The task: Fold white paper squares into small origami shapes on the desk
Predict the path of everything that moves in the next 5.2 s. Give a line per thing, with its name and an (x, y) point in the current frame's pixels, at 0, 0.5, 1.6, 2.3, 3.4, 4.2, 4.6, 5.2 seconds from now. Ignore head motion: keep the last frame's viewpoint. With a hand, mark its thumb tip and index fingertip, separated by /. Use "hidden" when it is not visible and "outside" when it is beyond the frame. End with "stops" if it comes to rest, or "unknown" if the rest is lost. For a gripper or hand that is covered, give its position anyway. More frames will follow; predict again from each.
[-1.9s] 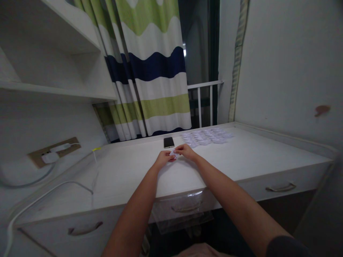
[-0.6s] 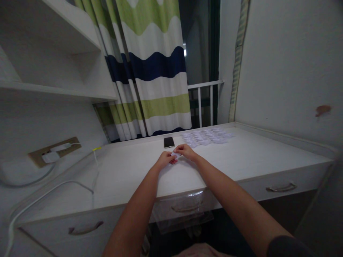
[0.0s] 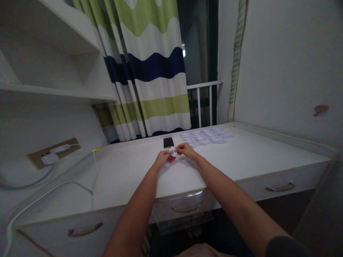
left hand: (175, 151)/(175, 155) (174, 151)/(172, 153) (172, 151)/(172, 147) stops

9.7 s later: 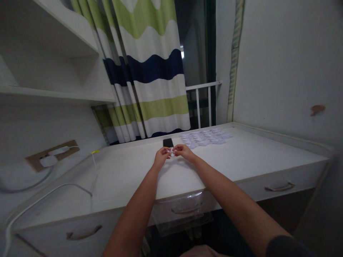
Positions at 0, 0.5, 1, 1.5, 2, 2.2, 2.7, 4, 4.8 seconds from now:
left hand: (173, 152)/(170, 151) (170, 151)/(170, 150) (172, 151)/(169, 149) (170, 150)/(171, 150) (171, 150)/(169, 149) (171, 150)/(168, 148) (174, 152)/(171, 150) (165, 146)/(163, 148) (171, 150)/(163, 149)
right hand: (172, 153)/(173, 151) (173, 153)/(171, 150) (174, 150)/(174, 149) (174, 150)/(173, 150) (174, 151)/(173, 148) (175, 151)/(172, 147) (173, 150)/(173, 152) (176, 145)/(178, 146) (176, 145)/(178, 146)

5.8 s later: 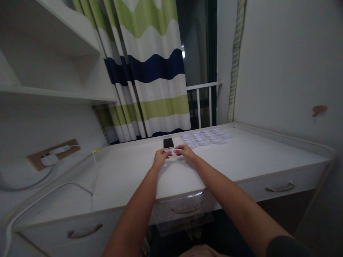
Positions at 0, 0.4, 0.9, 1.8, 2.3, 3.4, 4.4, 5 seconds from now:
left hand: (172, 151)/(171, 151) (171, 149)/(170, 151) (167, 147)/(168, 150) (171, 149)/(170, 147) (172, 150)/(172, 149) (171, 151)/(174, 147) (172, 151)/(172, 148) (173, 153)/(173, 150)

